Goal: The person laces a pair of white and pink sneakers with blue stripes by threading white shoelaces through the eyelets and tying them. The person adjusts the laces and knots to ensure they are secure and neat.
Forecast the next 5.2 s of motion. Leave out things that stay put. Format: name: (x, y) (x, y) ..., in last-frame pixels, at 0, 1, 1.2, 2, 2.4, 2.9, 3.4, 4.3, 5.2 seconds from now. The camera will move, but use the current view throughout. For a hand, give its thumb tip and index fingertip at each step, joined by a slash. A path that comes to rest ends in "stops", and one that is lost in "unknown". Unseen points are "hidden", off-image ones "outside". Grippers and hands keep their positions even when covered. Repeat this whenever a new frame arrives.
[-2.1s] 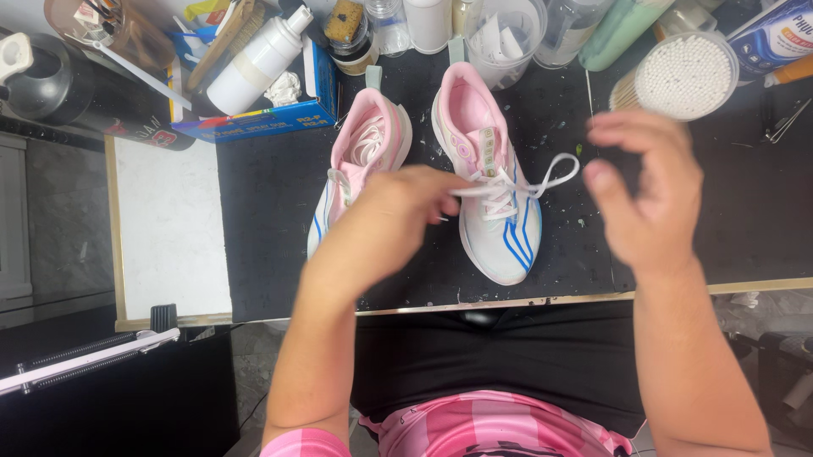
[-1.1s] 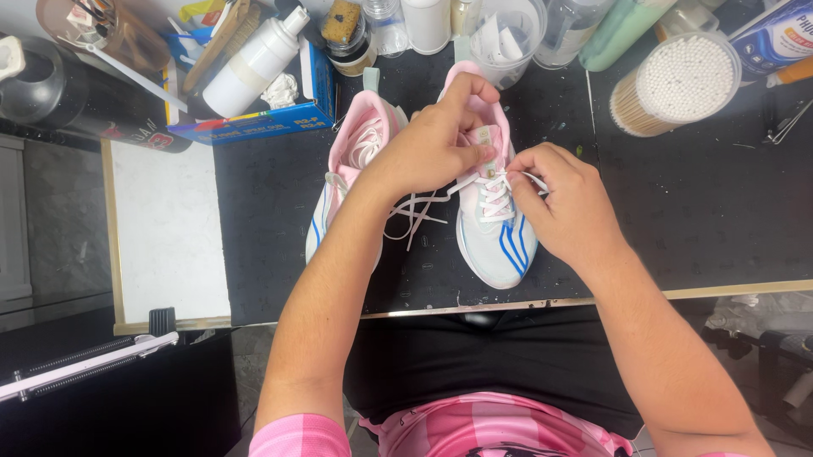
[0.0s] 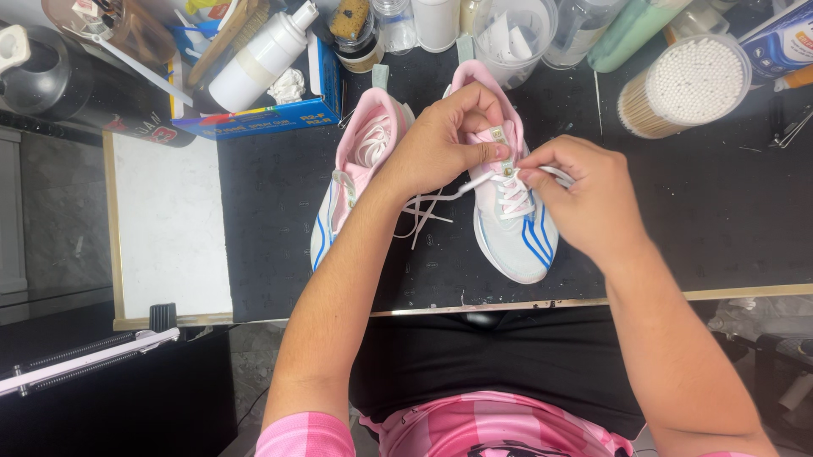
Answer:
white shoelace: (509, 183) (498, 186) (503, 183) (507, 181) (471, 161) (463, 162) (493, 190) (503, 190) (503, 191)
left hand: (506, 155)/(497, 126) (515, 148)/(505, 114) (509, 150)/(480, 114) (485, 171)/(477, 179) (334, 110)/(336, 121) (269, 86)/(275, 98) (472, 186)/(473, 165) (497, 173)/(474, 168) (477, 188)/(489, 170)
right hand: (527, 174)/(525, 163) (419, 396)/(412, 398) (426, 377)/(421, 376) (521, 105)/(502, 100) (516, 118)/(515, 135) (506, 122)/(511, 135) (517, 172)/(497, 142) (513, 166)/(504, 150) (520, 160)/(505, 146)

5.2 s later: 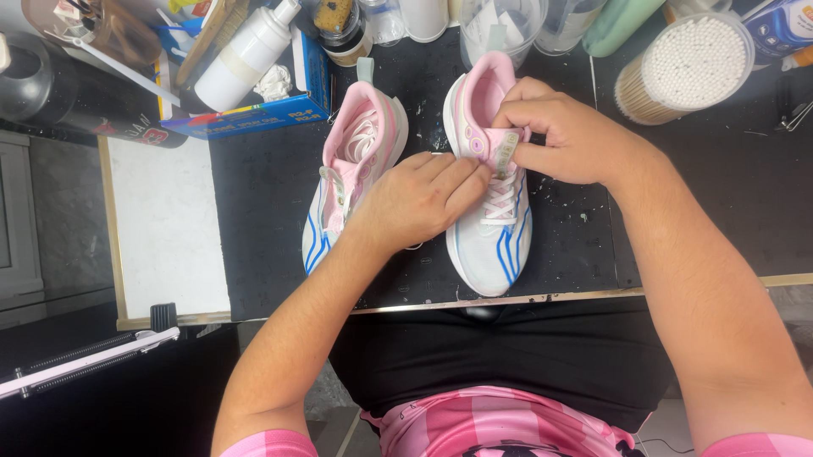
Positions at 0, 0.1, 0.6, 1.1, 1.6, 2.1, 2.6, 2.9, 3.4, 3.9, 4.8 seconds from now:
left hand: (470, 191)/(481, 172) (468, 190)/(474, 172) (474, 176)/(463, 193) (486, 178)/(481, 167) (483, 159)/(472, 157) (471, 168)/(458, 167) (476, 180)/(470, 174) (476, 190)/(472, 182) (486, 164)/(488, 106) (499, 161)/(503, 115) (496, 150)/(497, 161)
right hand: (514, 159)/(498, 145) (513, 160)/(495, 146) (510, 163)/(488, 144) (512, 161)/(493, 144) (508, 162)/(495, 136) (513, 174)/(492, 138) (514, 192)/(499, 152) (509, 185)/(499, 152) (511, 180)/(498, 140) (517, 186)/(505, 139) (511, 240)/(526, 151)

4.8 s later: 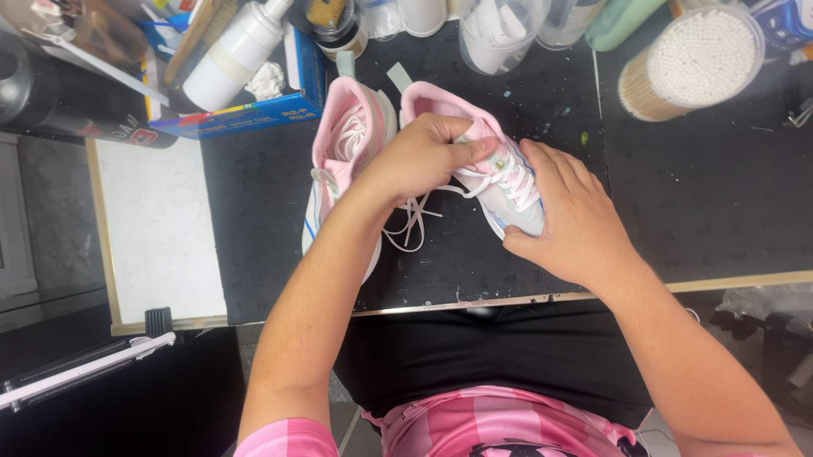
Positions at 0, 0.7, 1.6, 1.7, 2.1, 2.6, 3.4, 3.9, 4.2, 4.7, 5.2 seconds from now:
white and pink sneaker with blue stripes: (486, 165) (504, 157) (521, 167) (522, 176) (522, 176) (522, 176) (522, 176) (522, 176) (522, 176) (515, 182) (523, 183)
white shoelace: (498, 182) (489, 170) (481, 187) (475, 195) (496, 195) (503, 201) (508, 199) (502, 201) (503, 194) (504, 198) (513, 201)
left hand: (497, 141)/(497, 152) (446, 160)/(447, 126) (410, 144)/(444, 131) (432, 151)/(466, 142) (506, 199)/(496, 178) (490, 211)/(500, 201) (498, 209)/(507, 201) (516, 211)/(516, 182) (504, 192)/(497, 177) (509, 183)/(496, 191) (521, 180)/(507, 158)
right hand: (510, 233)/(527, 142) (505, 221)/(557, 144) (512, 235)/(511, 226) (533, 245)/(533, 241) (534, 183)/(534, 167) (526, 202)/(516, 176) (526, 202)/(536, 170) (522, 202)/(524, 189) (540, 179)/(534, 164) (535, 181)/(531, 170) (533, 181)/(530, 171)

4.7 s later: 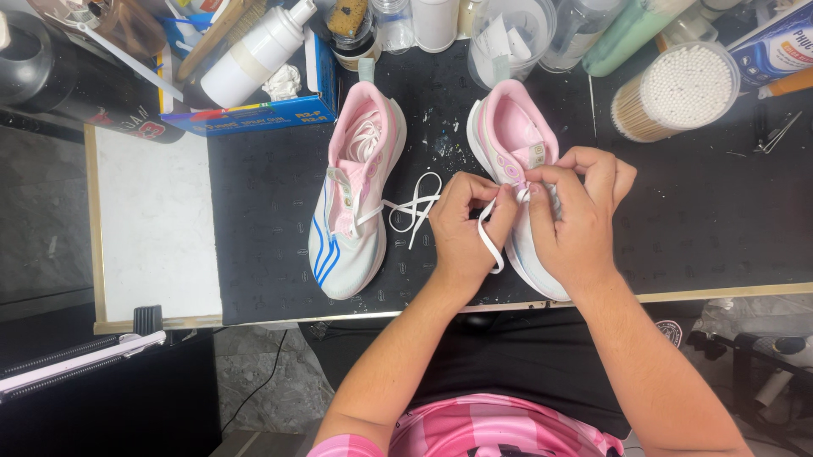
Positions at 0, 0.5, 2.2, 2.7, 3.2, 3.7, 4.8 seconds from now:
white and pink sneaker with blue stripes: (526, 188) (531, 189) (539, 196) (542, 193) (545, 195) (550, 206) (550, 203)
white shoelace: (508, 203) (521, 208) (608, 195) (592, 204) (588, 201) (599, 200) (595, 194)
left hand: (509, 190)/(496, 197) (522, 188)/(509, 166) (489, 190)/(518, 165) (522, 200)/(530, 183) (561, 160)/(559, 137) (564, 172)/(564, 150) (556, 162)/(555, 148)
right hand: (534, 189)/(531, 178) (532, 189)/(530, 179) outside (562, 203)/(571, 195) (582, 172)/(591, 175) (602, 159)/(608, 168) (625, 151)/(628, 162)

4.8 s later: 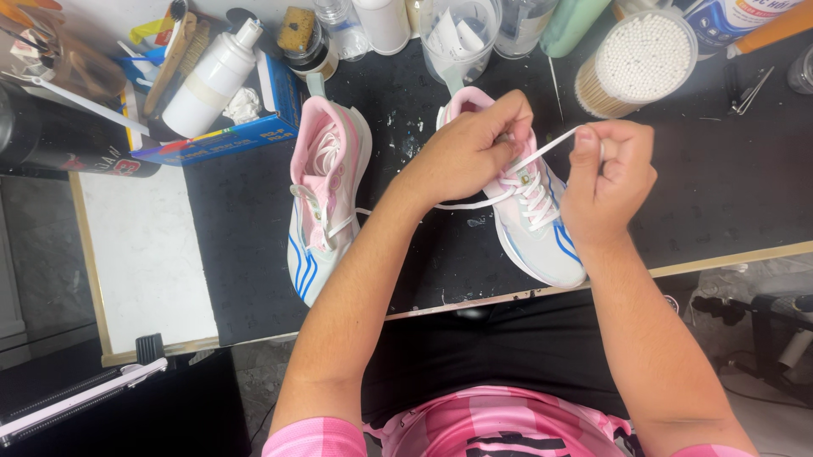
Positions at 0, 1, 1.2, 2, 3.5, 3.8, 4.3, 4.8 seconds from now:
white and pink sneaker with blue stripes: (517, 190) (520, 196) (516, 200) (509, 189) (500, 180) (494, 180) stops
white shoelace: (527, 180) (525, 198) (525, 198) (525, 198) (525, 198) (463, 196) (414, 215) (451, 200)
left hand: (519, 149)/(515, 135) (519, 186)/(515, 140) (514, 196)/(518, 145) (521, 166)/(523, 141) (395, 237)/(395, 218) (395, 234)/(391, 212) (304, 213)/(299, 206) (435, 269)/(448, 245)
right hand: (585, 128)/(592, 138) (500, 240)/(547, 155) (492, 244)/(537, 153) (520, 211)/(540, 166) (532, 152)/(508, 116) (511, 163)/(487, 135) (506, 156)/(497, 134) (503, 155)/(498, 128)

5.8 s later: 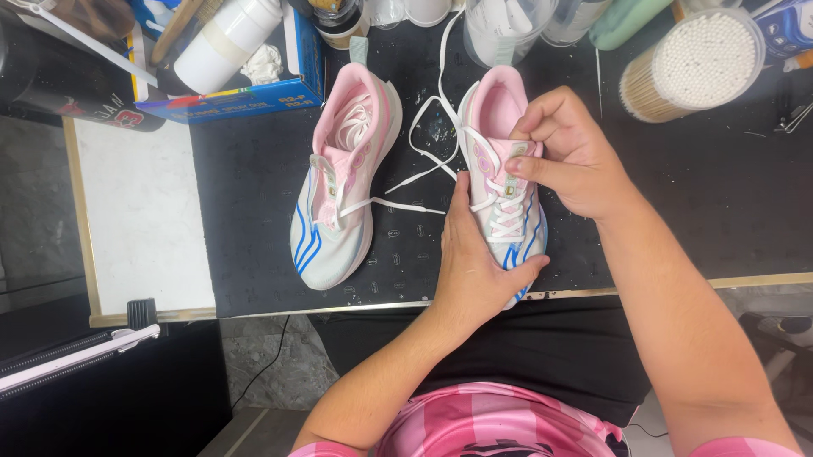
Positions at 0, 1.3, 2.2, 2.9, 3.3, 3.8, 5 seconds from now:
white and pink sneaker with blue stripes: (503, 184) (497, 180) (498, 186) (503, 184) (528, 170) (522, 170) (505, 174)
white shoelace: (489, 197) (489, 197) (489, 197) (486, 200) (500, 192) (486, 214) (498, 191)
left hand: (544, 264)/(457, 177) (417, 209)/(421, 184) (416, 208)/(437, 192) (446, 200)/(448, 180) (450, 190)/(443, 180) (433, 214)/(428, 218) (492, 170)/(484, 164)
right hand: (514, 168)/(528, 126) (509, 167)/(506, 137) (504, 164)/(500, 130) (512, 157)/(511, 126) (544, 144)/(546, 109) (525, 142)/(527, 116) (524, 169)/(513, 123)

